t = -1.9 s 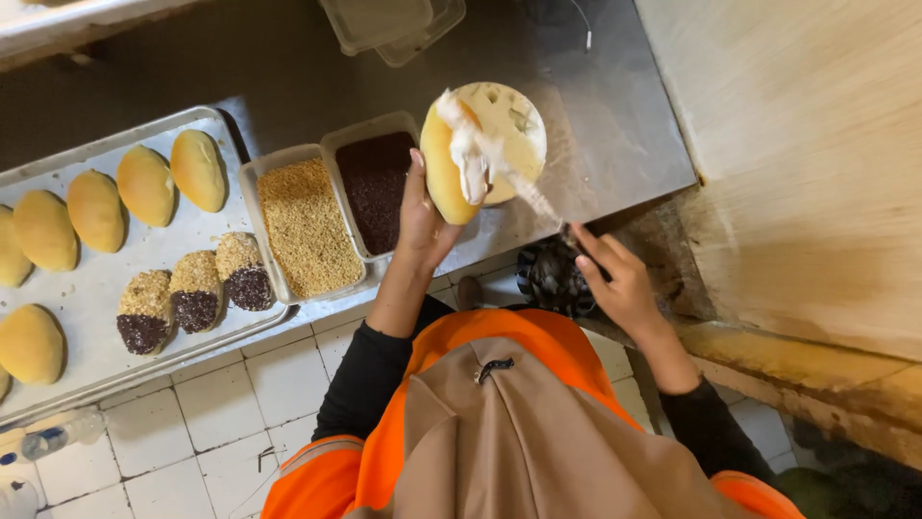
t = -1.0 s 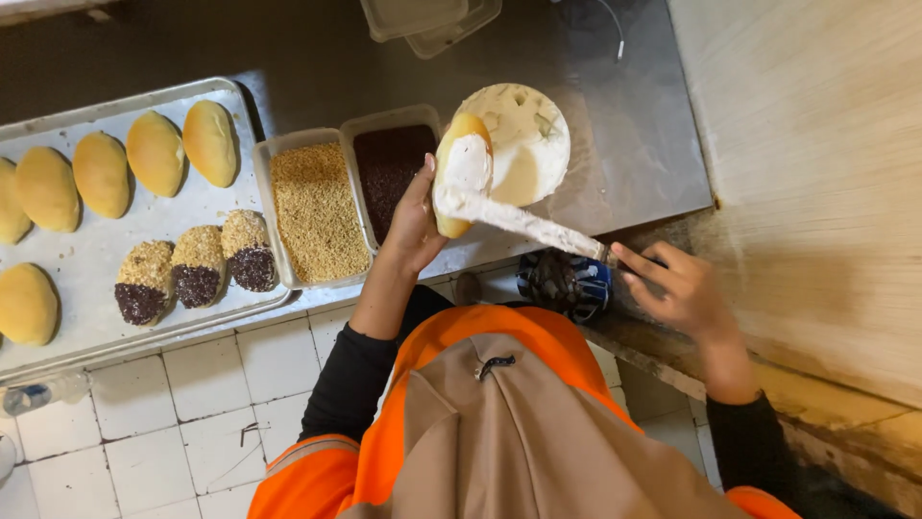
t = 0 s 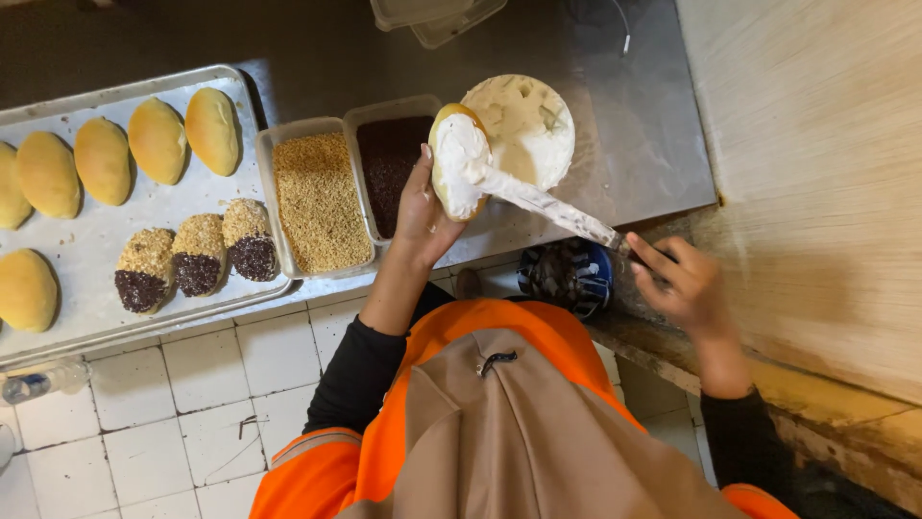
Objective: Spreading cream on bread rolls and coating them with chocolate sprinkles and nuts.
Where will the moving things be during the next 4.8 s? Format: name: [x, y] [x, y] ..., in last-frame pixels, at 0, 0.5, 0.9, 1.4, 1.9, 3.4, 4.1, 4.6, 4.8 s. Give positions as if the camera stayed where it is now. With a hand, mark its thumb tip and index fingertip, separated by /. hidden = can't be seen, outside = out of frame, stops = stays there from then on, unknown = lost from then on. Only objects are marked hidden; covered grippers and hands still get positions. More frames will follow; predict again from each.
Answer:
oval bread roll: [460, 161] [449, 153] [433, 144] [463, 167] [424, 159] [436, 179] [458, 180] [431, 172] [438, 180]
icing spatula with wooden handle: [588, 226] [571, 221] [532, 260] [535, 190] [547, 262] [564, 245] [569, 211] [547, 269] [569, 228]
left hand: [422, 146]/[463, 140] [415, 148]/[450, 131] [406, 145]/[435, 119] [422, 169]/[458, 151] [392, 163]/[424, 142] [411, 173]/[425, 141] [435, 180]/[444, 148] [397, 174]/[419, 158] [402, 177]/[440, 160]
right hand: [640, 262]/[625, 240] [616, 272]/[613, 245] [573, 300]/[571, 277] [563, 255]/[566, 226] [590, 302]/[587, 276] [609, 283]/[606, 255] [609, 258]/[608, 229] [607, 288]/[596, 268] [608, 270]/[603, 243]

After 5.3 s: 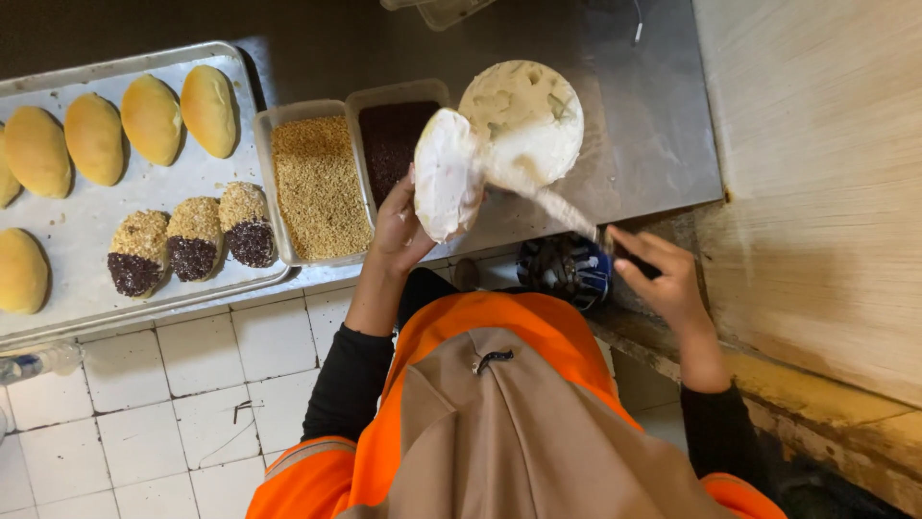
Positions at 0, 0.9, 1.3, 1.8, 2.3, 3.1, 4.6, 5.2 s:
oval bread roll: [448, 174] [324, 161] [317, 168] [337, 175] [376, 172] stops
icing spatula with wooden handle: [576, 221] [553, 159] [564, 155] stops
left hand: [412, 169]/[454, 161] [291, 168]/[326, 144] [284, 174]/[310, 159] [301, 174]/[333, 173] [351, 166]/[373, 161] [354, 156]/[371, 153] [350, 154]/[373, 156] [359, 154]/[379, 156]
right hand: [617, 262]/[610, 234] [569, 189]/[566, 167] [395, 191]/[379, 133] [410, 166]/[399, 144] [387, 130]/[385, 116] [422, 203]/[432, 152] [415, 161]/[411, 141] [395, 137]/[374, 123]

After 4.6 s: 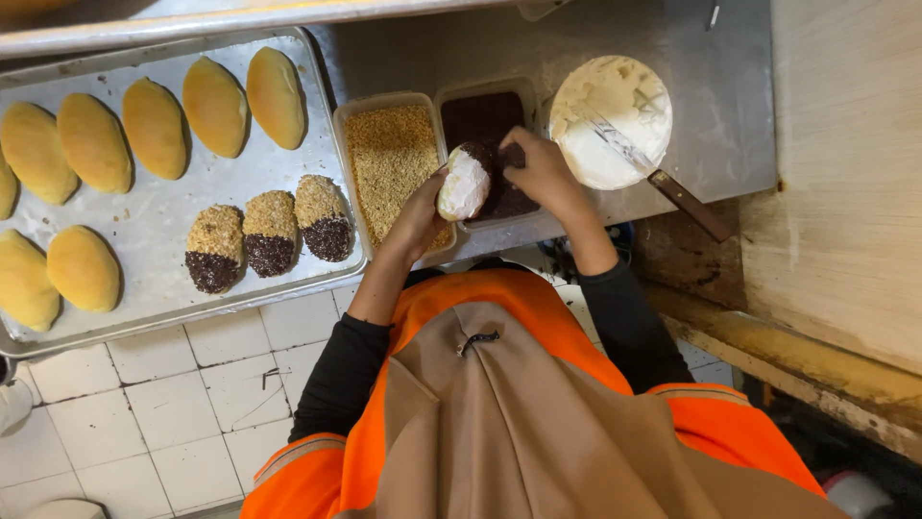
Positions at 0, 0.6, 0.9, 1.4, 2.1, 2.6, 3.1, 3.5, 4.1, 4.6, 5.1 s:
oval bread roll: [467, 182] [471, 184] [459, 180] [463, 183] [463, 177] [456, 181] [467, 180] [471, 177] [481, 177] [495, 179] [392, 175]
left hand: [446, 168]/[461, 166] [456, 169]/[467, 165] [433, 169]/[449, 170] [440, 172]/[456, 169] [425, 173]/[454, 172] [419, 176]/[448, 175] [436, 180]/[459, 176] [442, 172]/[462, 165] [450, 184]/[468, 155] [464, 163]/[485, 154] [341, 157]/[378, 144]
right hand: [509, 175]/[504, 153] [507, 161]/[486, 145] [499, 205]/[494, 141] [504, 168]/[496, 144] [532, 138]/[519, 122] [471, 174]/[478, 146] [519, 141]/[515, 126] [514, 151]/[484, 128] [543, 132]/[517, 118] [557, 129]/[522, 124] [503, 154]/[489, 141]

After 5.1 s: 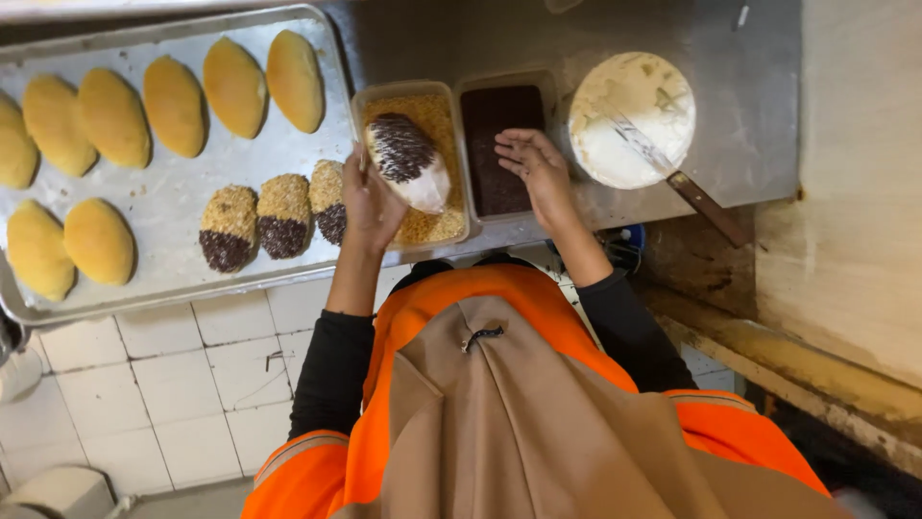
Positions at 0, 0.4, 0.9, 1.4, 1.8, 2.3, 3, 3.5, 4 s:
oval bread roll: [408, 163] [332, 169] [338, 164] [361, 165] [357, 166] [360, 170] [367, 172] stops
left hand: [357, 142]/[395, 131] [272, 170]/[301, 139] [281, 165]/[298, 146] [321, 164]/[334, 135] [309, 164]/[324, 132] [309, 168]/[325, 134] [321, 164]/[341, 131] [311, 161]/[338, 137] [317, 156]/[342, 126]
right hand: [518, 148]/[506, 134] [383, 223]/[384, 146] [411, 183]/[415, 156] [403, 163]/[394, 138] [398, 220]/[416, 152] [439, 169]/[443, 154] [424, 182]/[420, 142] [421, 200]/[430, 171] [435, 155]/[432, 136]

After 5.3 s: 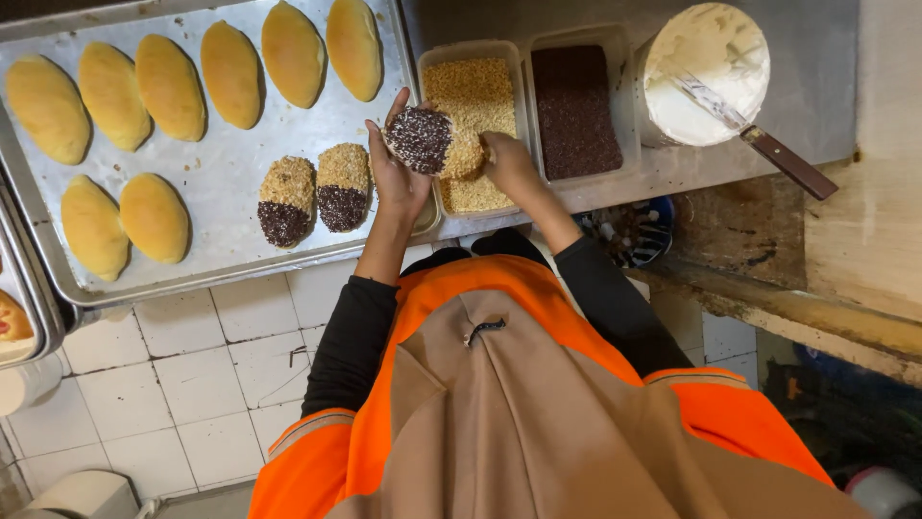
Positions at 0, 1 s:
oval bread roll: [432, 143] [450, 134]
left hand: [367, 121]/[407, 89] [408, 124]/[439, 102]
right hand: [486, 165]/[478, 136] [503, 140]/[487, 110]

